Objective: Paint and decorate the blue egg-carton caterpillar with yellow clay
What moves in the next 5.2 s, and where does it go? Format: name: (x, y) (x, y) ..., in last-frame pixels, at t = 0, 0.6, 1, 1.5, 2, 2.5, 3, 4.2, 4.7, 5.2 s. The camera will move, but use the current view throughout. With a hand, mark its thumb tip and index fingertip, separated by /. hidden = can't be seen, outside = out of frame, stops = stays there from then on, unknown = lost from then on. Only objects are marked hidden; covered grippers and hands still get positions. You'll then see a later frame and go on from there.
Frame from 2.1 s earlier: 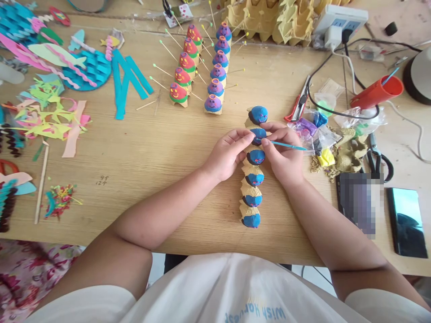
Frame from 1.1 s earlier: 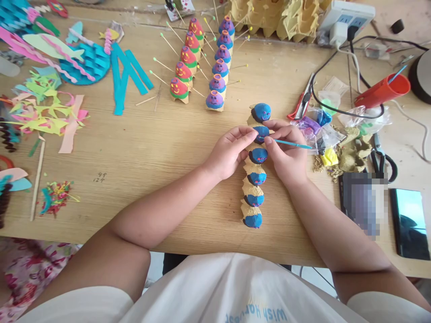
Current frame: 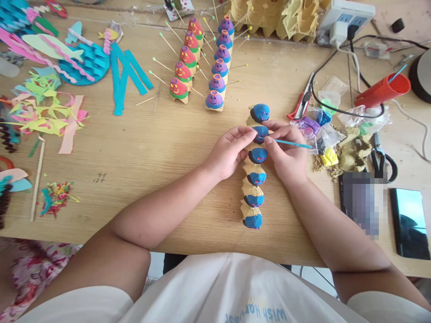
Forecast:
thin blue sculpting tool: (288, 143) (287, 142) (288, 143) (288, 142) (288, 142) (287, 142) (287, 142) (296, 138) (290, 140) (291, 140)
left hand: (260, 127)/(252, 133) (260, 128)/(251, 133) (260, 127)/(250, 133) (260, 127)/(251, 133) (261, 127)/(251, 133) (261, 128)/(252, 134) (261, 127)/(251, 133) (253, 119)/(247, 129) stops
right hand: (264, 139)/(268, 141) (263, 139)/(269, 141) (265, 139)/(269, 141) (264, 139)/(269, 141) (264, 139)/(269, 141) (263, 140)/(268, 141) (263, 139)/(267, 141) (277, 131)/(278, 134) (268, 136)/(271, 140) (269, 136)/(272, 139)

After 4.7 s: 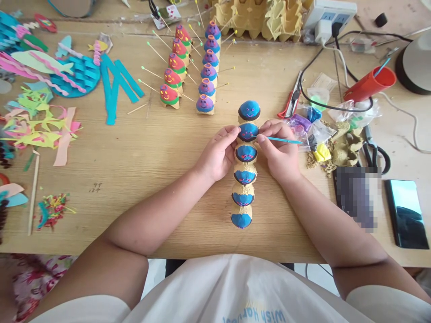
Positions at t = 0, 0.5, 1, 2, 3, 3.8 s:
thin blue sculpting tool: (279, 139) (280, 139) (285, 137) (280, 137) (268, 154) (274, 148)
left hand: (243, 120)/(237, 131) (244, 121)/(238, 131) (245, 123)/(237, 132) (240, 125)/(234, 131) (251, 137)/(245, 144) (231, 128)/(237, 125)
right hand: (257, 136)/(262, 139) (258, 136)/(262, 138) (264, 132)/(266, 136) (257, 128)/(261, 137) (247, 146)/(244, 141) (259, 134)/(262, 144)

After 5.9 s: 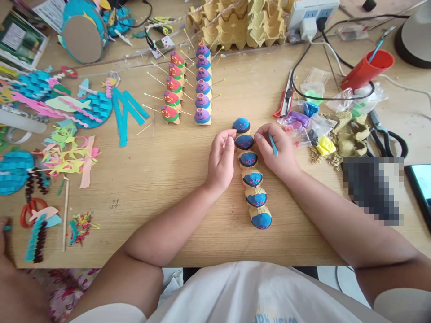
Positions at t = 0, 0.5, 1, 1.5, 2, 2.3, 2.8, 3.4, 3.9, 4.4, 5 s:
thin blue sculpting tool: (272, 142) (277, 146) (273, 154) (273, 154) (274, 154) (272, 154) (272, 152) (275, 149) (280, 151) (276, 150) (278, 147)
left hand: (231, 136)/(235, 133) (239, 141)/(240, 135) (250, 147)/(250, 142) (247, 145)/(249, 144) (248, 145)/(250, 145) (247, 145)/(248, 145) (246, 144)/(248, 141) (244, 144)/(243, 146) (242, 140)/(243, 144) (238, 138)/(243, 141) (240, 138)/(240, 140)
right hand: (253, 134)/(258, 140) (259, 130)/(258, 144) (251, 142)/(252, 153) (246, 147)/(247, 150) (245, 147)/(250, 151) (244, 147)/(247, 148) (248, 143)/(249, 149) (246, 147)/(254, 145) (254, 138)/(252, 151) (248, 144)/(252, 147) (253, 137)/(254, 141)

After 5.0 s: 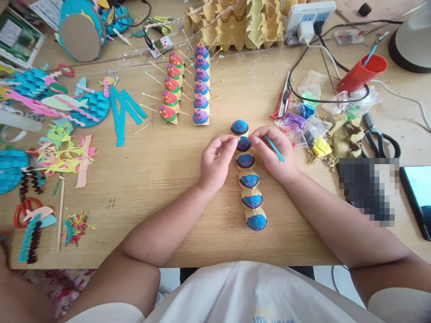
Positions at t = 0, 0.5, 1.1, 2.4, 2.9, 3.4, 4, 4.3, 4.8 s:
blue egg-carton caterpillar: (248, 173) (248, 173) (248, 178) (248, 185) (249, 192) stops
left hand: (237, 139)/(237, 141) (234, 137)/(233, 141) (236, 137)/(236, 141) (236, 139)/(235, 140) (226, 128)/(225, 136) (225, 130)/(224, 135) (224, 127)/(224, 134) (222, 126)/(222, 136) (223, 131)/(225, 135)
right hand: (250, 138)/(251, 142) (257, 130)/(255, 143) (254, 130)/(254, 139) (249, 132)/(255, 141) (247, 138)/(254, 143) (243, 142)/(247, 142) (247, 138)/(245, 136) (263, 128)/(253, 128) (254, 130)/(255, 137)

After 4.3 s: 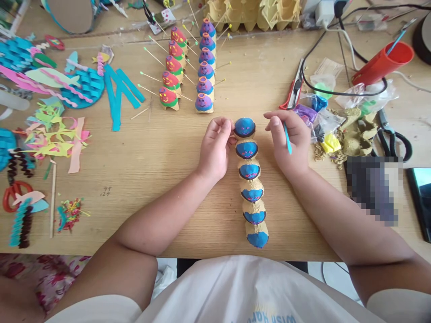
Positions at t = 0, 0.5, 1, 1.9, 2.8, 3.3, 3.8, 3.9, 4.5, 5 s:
thin blue sculpting tool: (286, 136) (282, 132) (285, 131) (285, 130) (286, 130) (288, 129) (303, 120) (296, 122) (284, 132) (283, 132)
left hand: (228, 114)/(227, 125) (230, 118)/(231, 124) (240, 123)/(239, 125) (248, 133)/(242, 123) (249, 134)/(237, 121) (240, 117)/(243, 130) (232, 111)/(237, 126) stops
right hand: (274, 117)/(262, 118) (264, 119)/(263, 129) (259, 124)/(264, 125) (263, 125)/(264, 126) (263, 125)/(268, 125) (262, 124)/(268, 124) (291, 107)/(281, 106) (284, 112)/(278, 111) (275, 128)/(275, 130) (275, 128)/(274, 129)

